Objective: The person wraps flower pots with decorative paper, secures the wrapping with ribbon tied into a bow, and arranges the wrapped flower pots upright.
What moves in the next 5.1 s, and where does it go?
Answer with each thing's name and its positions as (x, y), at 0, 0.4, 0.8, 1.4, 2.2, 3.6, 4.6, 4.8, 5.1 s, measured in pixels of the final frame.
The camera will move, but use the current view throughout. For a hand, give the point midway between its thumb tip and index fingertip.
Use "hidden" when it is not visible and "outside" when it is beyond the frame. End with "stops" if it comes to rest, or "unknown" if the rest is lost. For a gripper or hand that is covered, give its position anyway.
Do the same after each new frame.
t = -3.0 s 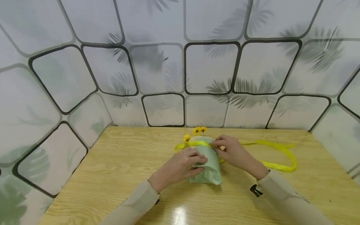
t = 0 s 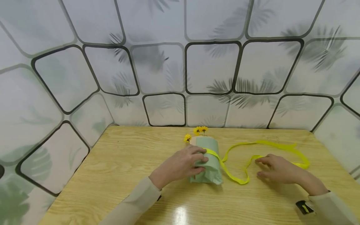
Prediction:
yellow ribbon: (226, 166) (228, 165) (228, 165) (228, 164) (227, 164) (233, 152) (220, 159) stops
left hand: (206, 166) (207, 165) (206, 166) (206, 167) (207, 167) (206, 168) (206, 162) (205, 158) (205, 159)
right hand: (256, 167) (272, 161) (282, 168) unknown

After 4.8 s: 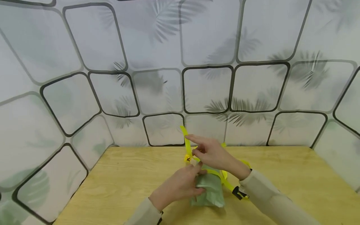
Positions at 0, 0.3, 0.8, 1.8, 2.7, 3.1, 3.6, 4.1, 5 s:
yellow ribbon: (220, 175) (218, 174) (219, 174) (220, 172) (217, 171) (213, 170) (208, 168) (208, 168) (203, 169)
right hand: (189, 143) (187, 143) (190, 147) (218, 156) (213, 157) (206, 161) (206, 164) (210, 169) (206, 183)

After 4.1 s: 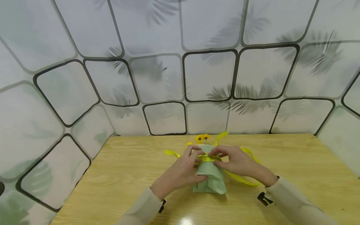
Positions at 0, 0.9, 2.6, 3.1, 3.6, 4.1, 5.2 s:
yellow ribbon: (209, 159) (205, 160) (201, 159) (207, 160) (205, 161) (205, 158) (204, 159)
left hand: (207, 167) (203, 167) (170, 164) (205, 154) (203, 155) (193, 151) (191, 166)
right hand: (212, 159) (208, 173) stops

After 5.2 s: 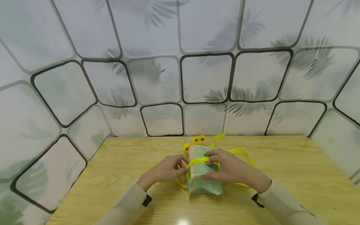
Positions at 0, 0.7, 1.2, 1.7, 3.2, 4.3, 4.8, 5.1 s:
left hand: (187, 167) (178, 160) (172, 162) (164, 160) (202, 157) (196, 156) stops
right hand: (205, 173) (208, 174) (205, 174) (206, 173) (206, 151) (208, 152) (204, 160) (205, 158)

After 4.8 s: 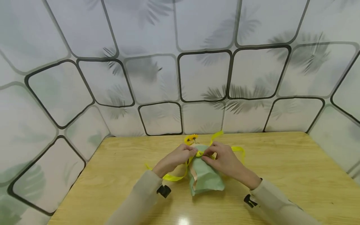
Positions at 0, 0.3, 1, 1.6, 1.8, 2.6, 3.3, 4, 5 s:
yellow ribbon: (200, 154) (200, 154) (206, 157) (210, 160) (214, 160) (219, 157) (219, 159) (219, 162) (220, 155)
right hand: (203, 158) (204, 157) (208, 158) (218, 165) (220, 164) (238, 152) (240, 157) (256, 162) (272, 133)

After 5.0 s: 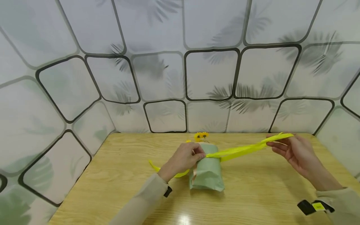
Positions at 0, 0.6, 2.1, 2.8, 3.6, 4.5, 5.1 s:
yellow ribbon: (225, 154) (227, 156) (210, 157) (208, 158) (207, 158) (214, 158) (214, 159)
left hand: (204, 157) (204, 157) (199, 159) (190, 164) (189, 154) (194, 152) (191, 154)
right hand: (278, 134) (288, 134) (219, 159) (220, 161) (218, 162) (251, 144) unknown

